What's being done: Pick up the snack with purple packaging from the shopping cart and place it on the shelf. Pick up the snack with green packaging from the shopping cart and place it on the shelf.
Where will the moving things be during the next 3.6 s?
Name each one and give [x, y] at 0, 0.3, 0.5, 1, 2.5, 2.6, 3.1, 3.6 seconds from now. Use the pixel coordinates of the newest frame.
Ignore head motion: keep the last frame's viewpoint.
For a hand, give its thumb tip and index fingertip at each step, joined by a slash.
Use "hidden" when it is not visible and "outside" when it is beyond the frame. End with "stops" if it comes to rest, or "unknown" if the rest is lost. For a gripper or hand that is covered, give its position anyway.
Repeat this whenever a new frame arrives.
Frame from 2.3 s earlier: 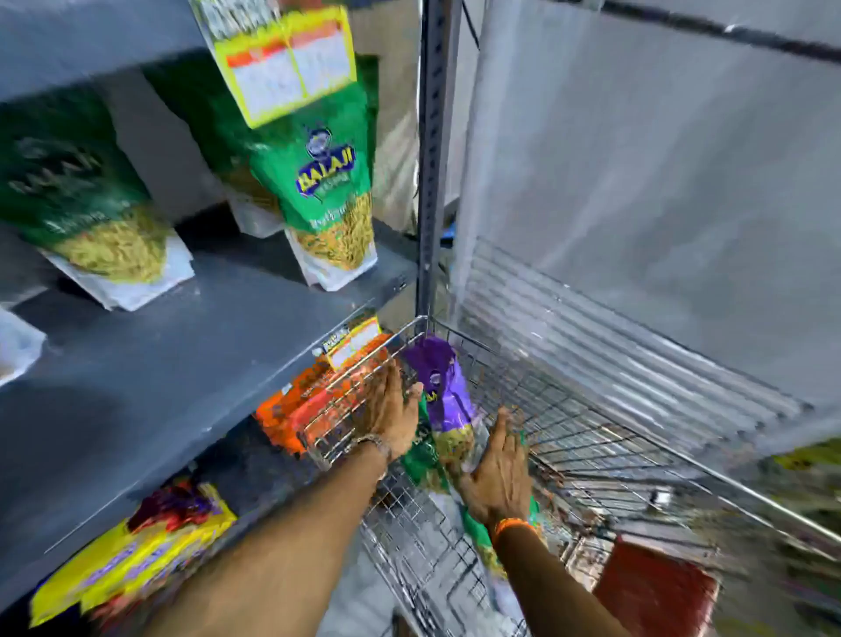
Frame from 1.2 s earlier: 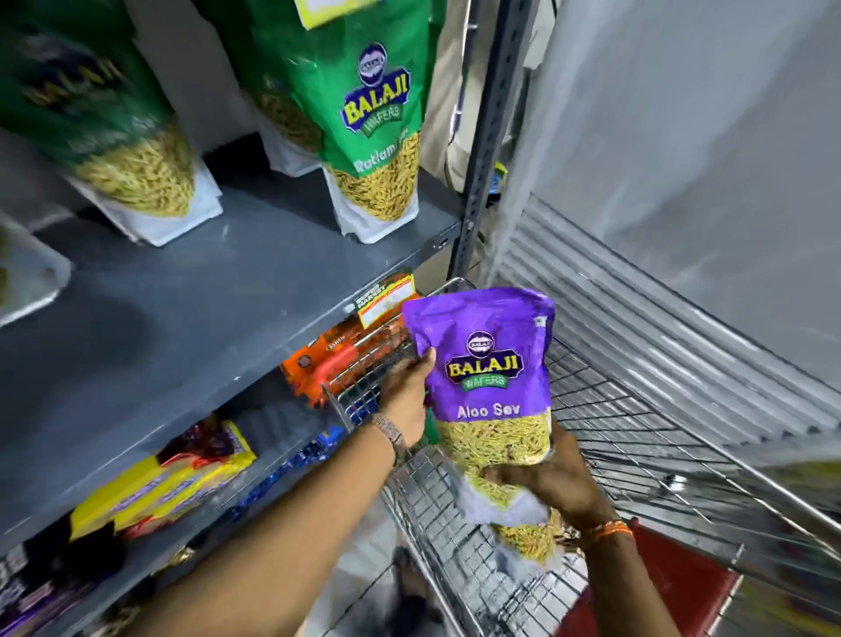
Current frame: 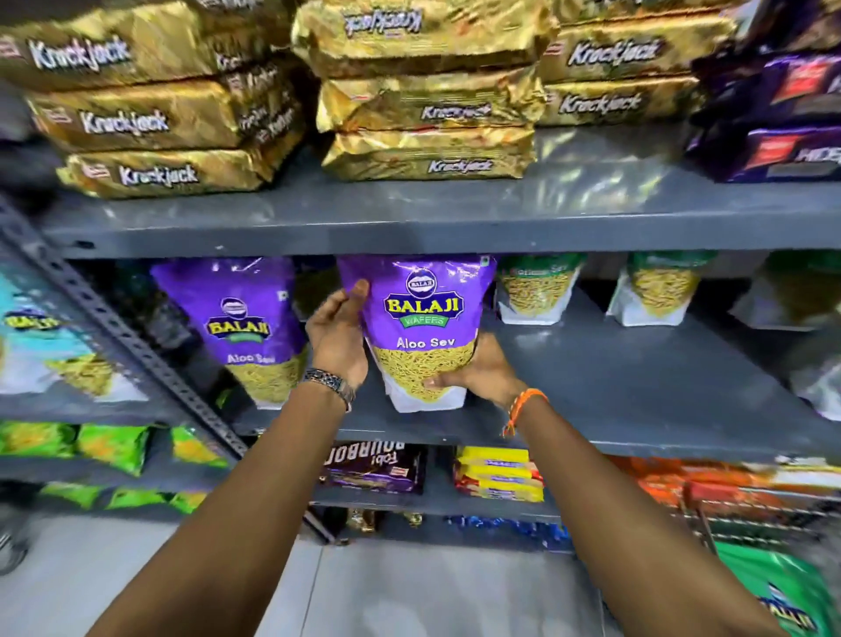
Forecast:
purple Balaji Aloo Sev bag: [420, 328] [399, 328] [392, 327] [387, 345] stops
left hand: [365, 291]/[359, 293] [342, 293]/[335, 297] [335, 295]/[330, 293] [356, 360]/[339, 360] outside outside outside [826, 380]/[837, 384]
right hand: [430, 389]/[435, 350] [404, 382]/[419, 347] [397, 382]/[413, 347] [442, 381]/[470, 327] outside outside outside outside

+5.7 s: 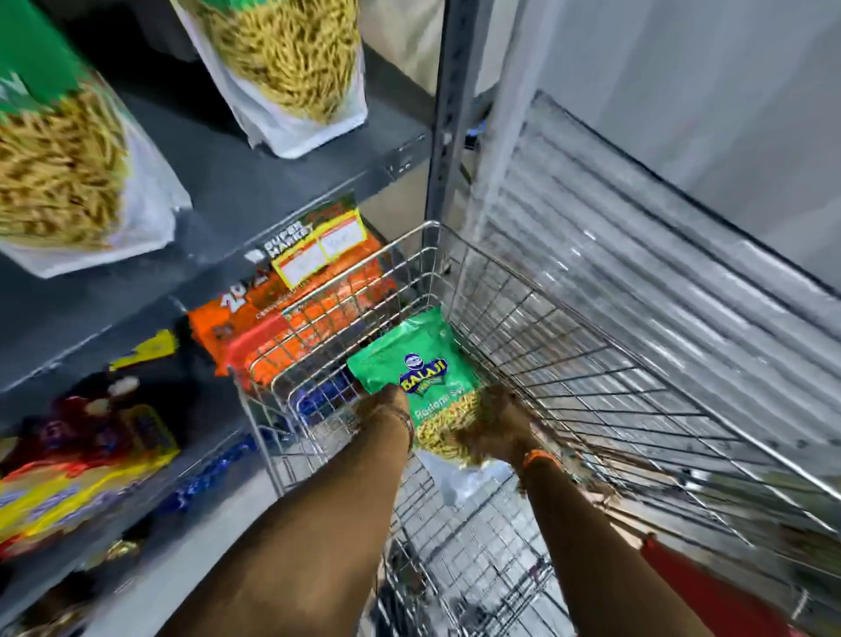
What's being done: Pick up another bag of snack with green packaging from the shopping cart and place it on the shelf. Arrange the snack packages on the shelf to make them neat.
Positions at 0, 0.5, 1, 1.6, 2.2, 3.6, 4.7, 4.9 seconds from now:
green Balaji Ratlami Sev bag: [59, 151] [59, 151] [59, 151] [59, 151] [59, 151] outside outside outside
green Balaji Ratlami Sev bag: hidden [431, 405] [384, 432] hidden hidden outside outside outside

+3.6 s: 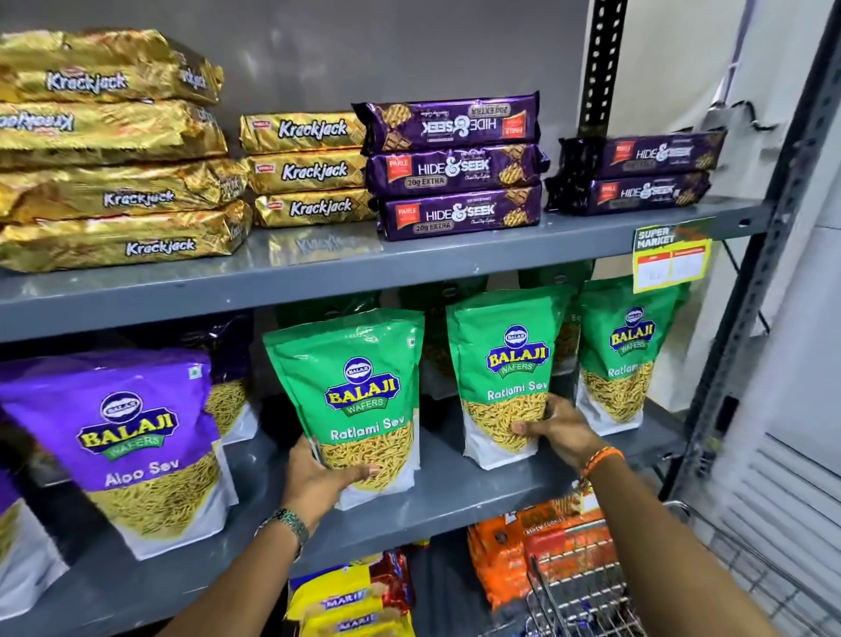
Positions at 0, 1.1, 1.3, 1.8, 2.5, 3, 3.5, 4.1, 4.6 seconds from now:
purple Balaji Aloo Sev bag: [138, 453] [138, 453] [138, 453] [152, 447] [169, 447] [171, 448] [177, 446] [178, 451] [171, 454]
left hand: [378, 476]/[348, 436] [180, 506]/[146, 491] [146, 537]/[85, 522] [156, 531]/[127, 494] [169, 527]/[144, 492] [173, 532]/[143, 495] [172, 533]/[144, 498] [159, 538]/[117, 504] [171, 546]/[113, 524]
right hand: [506, 434]/[510, 406] [437, 453]/[450, 437] [363, 473]/[410, 440] [366, 479]/[410, 420] [352, 478]/[392, 436] [338, 480]/[387, 439] [335, 480]/[387, 439] unknown

